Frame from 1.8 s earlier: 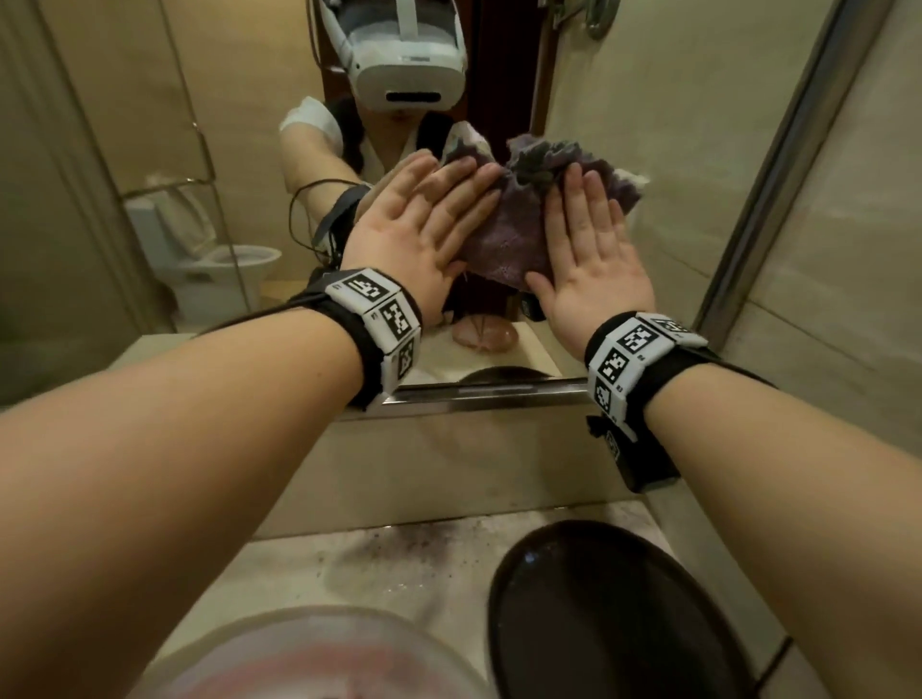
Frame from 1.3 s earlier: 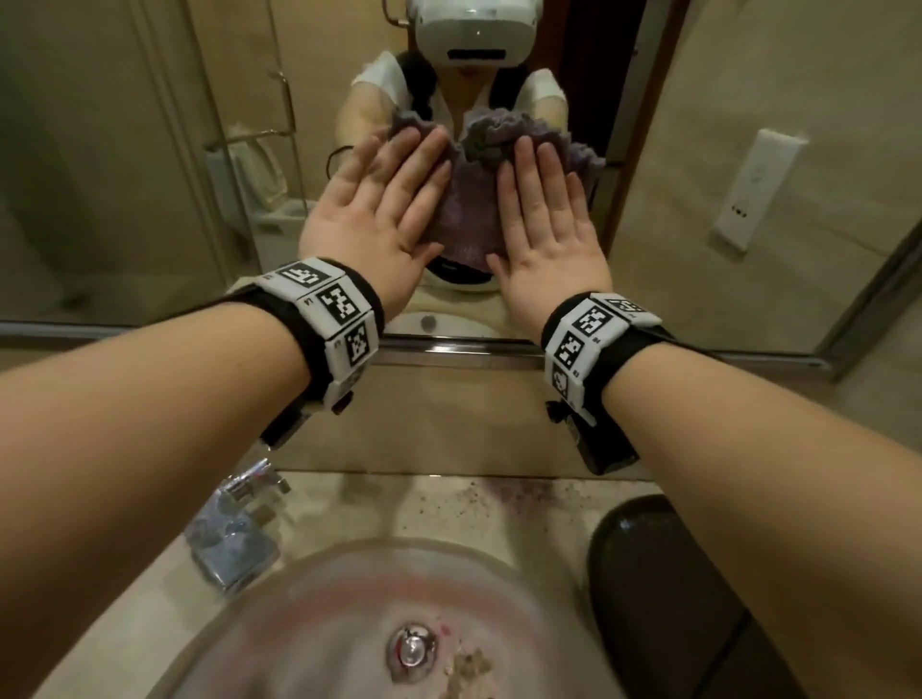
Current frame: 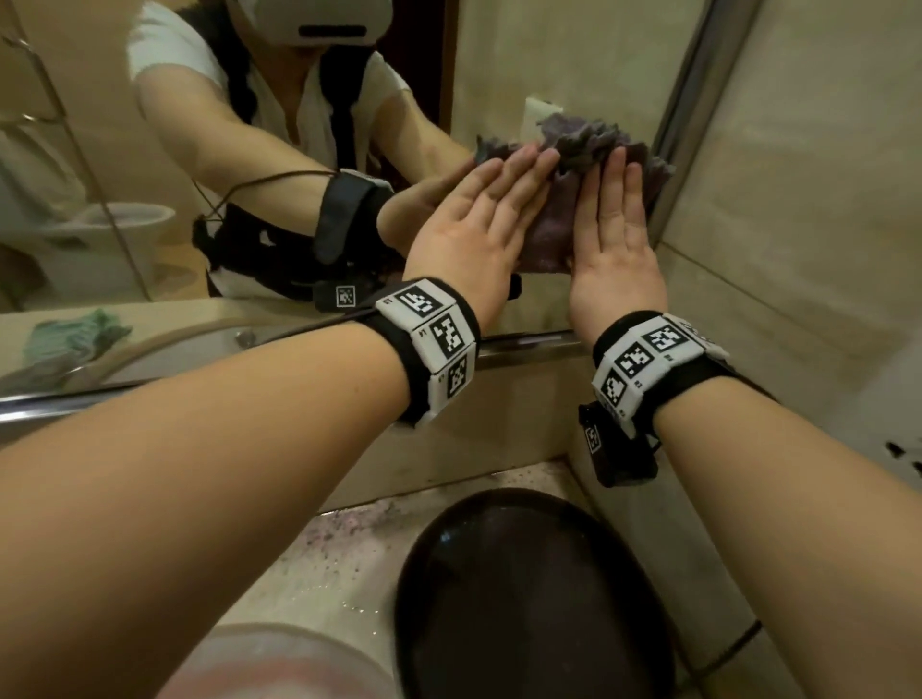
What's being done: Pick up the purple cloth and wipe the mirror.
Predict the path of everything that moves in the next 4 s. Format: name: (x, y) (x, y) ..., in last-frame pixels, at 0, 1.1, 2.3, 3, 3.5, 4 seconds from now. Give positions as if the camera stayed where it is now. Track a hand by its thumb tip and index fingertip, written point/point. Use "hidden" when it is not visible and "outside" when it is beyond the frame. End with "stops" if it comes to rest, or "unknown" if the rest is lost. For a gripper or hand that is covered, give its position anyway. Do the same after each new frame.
purple cloth: (565, 199) (370, 243) (433, 269) (543, 316) (500, 343) (366, 362)
left hand: (526, 244)/(558, 157) (316, 287)/(324, 196) (379, 310)/(410, 235) (519, 365)/(505, 361) (467, 356)/(486, 328) (325, 378)/(348, 359)
right hand: (584, 255)/(595, 164) (390, 305)/(402, 207) (455, 314)/(460, 226) (559, 344)/(559, 325) (525, 362)/(514, 338) (379, 378)/(384, 351)

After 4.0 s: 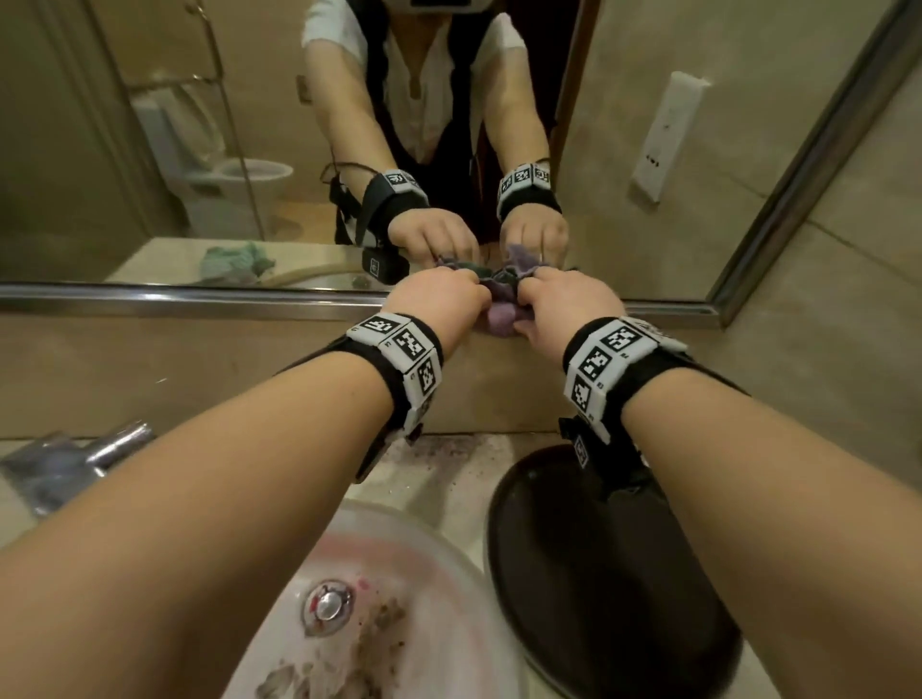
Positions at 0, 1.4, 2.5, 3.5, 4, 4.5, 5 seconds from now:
purple cloth: (503, 300) (192, 294) outside outside (178, 217) (344, 187) (233, 166)
left hand: (470, 307)/(486, 296) (147, 305)/(188, 284) outside outside (126, 297)/(148, 233) (317, 266)/(333, 188) (217, 260)/(211, 166)
right hand: (514, 314)/(518, 294) (203, 320)/(213, 288) outside (10, 267)/outside (232, 255)/(198, 202) (405, 239)/(346, 165) (339, 223)/(240, 130)

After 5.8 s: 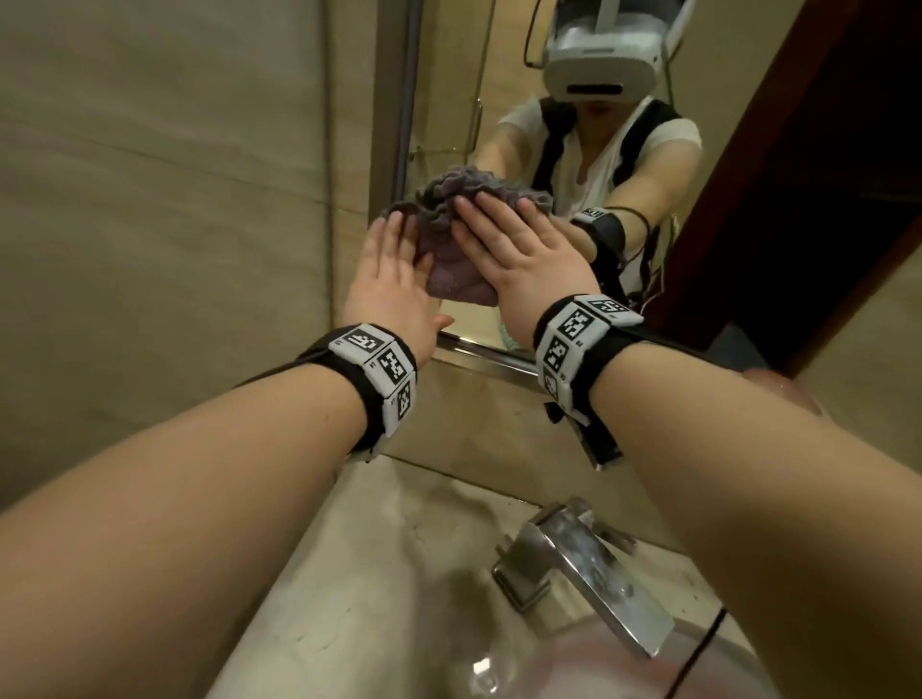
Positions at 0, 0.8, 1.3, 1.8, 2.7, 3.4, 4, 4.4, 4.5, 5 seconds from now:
purple cloth: (447, 242) (540, 229) (804, 219) outside (851, 169) (502, 80) (474, 66) (619, 78) (678, 73) outside
left hand: (456, 305)/(428, 234) (530, 308)/(520, 219) (749, 307)/(782, 210) outside (812, 249)/(837, 142) (501, 176)/(482, 67) (487, 169)/(449, 48) (603, 175)/(608, 50) (657, 171)/(672, 48) outside
right hand: (491, 275)/(454, 212) (586, 270)/(561, 207) (837, 271)/(833, 188) outside (887, 229)/(872, 139) (537, 143)/(514, 40) (504, 136)/(478, 25) (655, 158)/(635, 73) (708, 160)/(692, 69) outside

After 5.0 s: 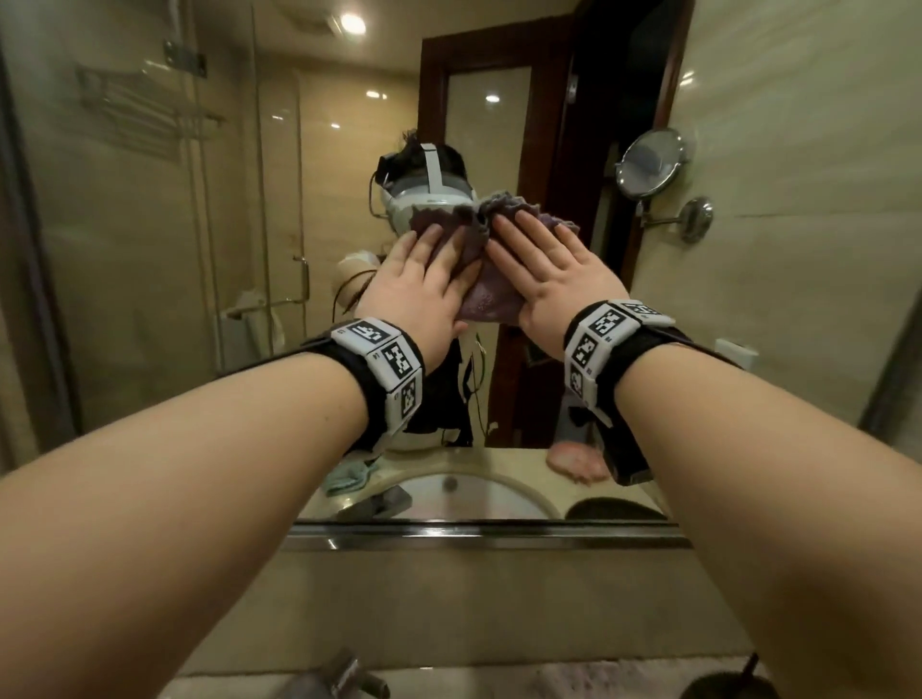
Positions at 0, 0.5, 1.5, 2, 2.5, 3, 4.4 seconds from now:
purple cloth: (484, 262) (546, 245) (256, 207) (59, 169) (244, 163) (520, 221) (352, 107)
left hand: (474, 314)/(478, 244) (536, 295)/(538, 223) (273, 268)/(251, 193) (108, 239)/(55, 156) (274, 240)/(230, 147) (513, 282)/(507, 204) (372, 173)/(351, 96)
right hand: (510, 300)/(486, 232) (570, 280)/(552, 208) (292, 254)/(254, 174) (92, 229)/(48, 133) (265, 221)/(242, 130) (531, 264)/(518, 189) (382, 175)/(363, 80)

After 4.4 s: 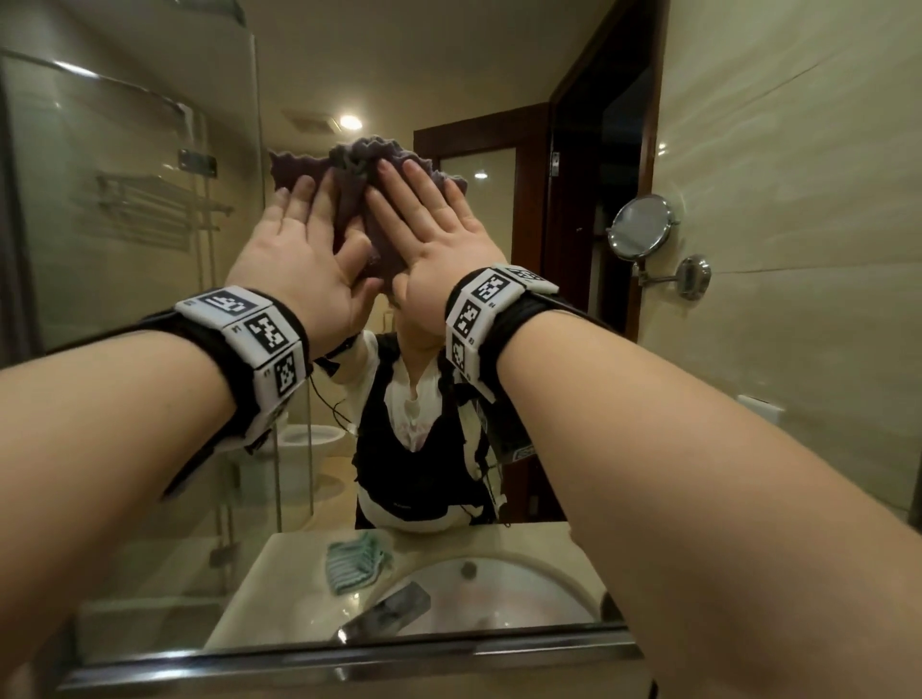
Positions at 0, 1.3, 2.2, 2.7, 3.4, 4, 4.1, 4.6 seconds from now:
purple cloth: (360, 209) (274, 171) (647, 280) (656, 416) (635, 622) hidden hidden hidden
left hand: (381, 269)/(358, 198) (281, 222)/(262, 154) (598, 308)/(608, 280) (598, 402)/(588, 382) (531, 528)/(543, 476) unknown
right hand: (390, 269)/(370, 184) (317, 223)/(281, 137) (663, 311)/(646, 288) (664, 415)/(623, 388) (670, 534)/(604, 496) outside outside unknown

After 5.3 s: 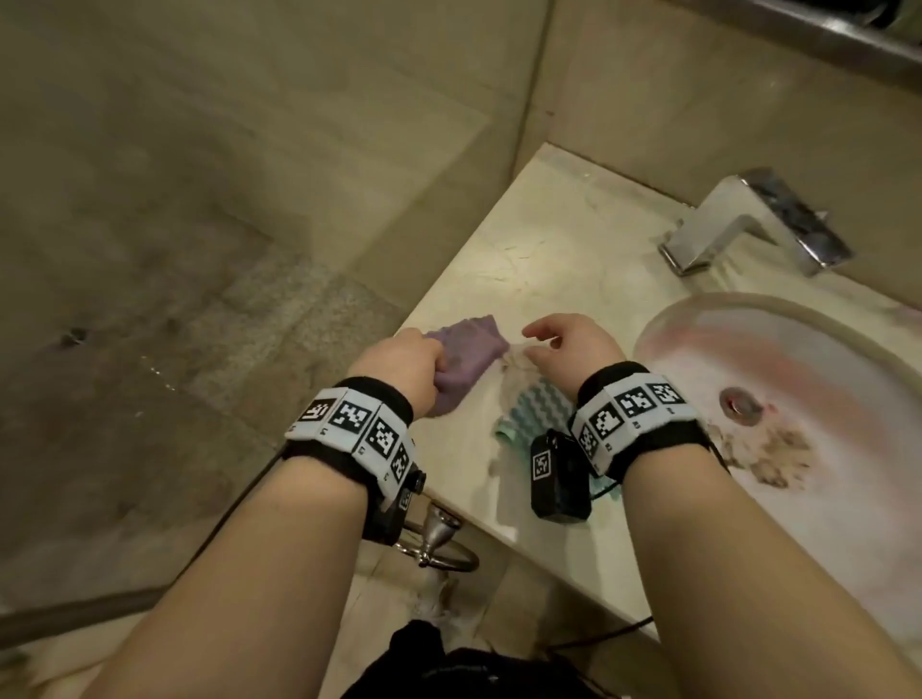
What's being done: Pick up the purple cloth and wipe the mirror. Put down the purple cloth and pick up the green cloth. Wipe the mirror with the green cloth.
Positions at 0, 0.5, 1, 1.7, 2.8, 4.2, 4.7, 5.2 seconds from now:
purple cloth: (461, 357) (473, 383) (473, 383) hidden hidden hidden hidden hidden
green and white zigzag cloth: (536, 415) (555, 430) (661, 330) outside hidden hidden hidden hidden
left hand: (431, 386)/(440, 369) (527, 413)/(522, 382) (630, 298)/(619, 284) unknown
right hand: (526, 343)/(522, 330) (594, 404)/(592, 378) (726, 320)/(752, 290) unknown

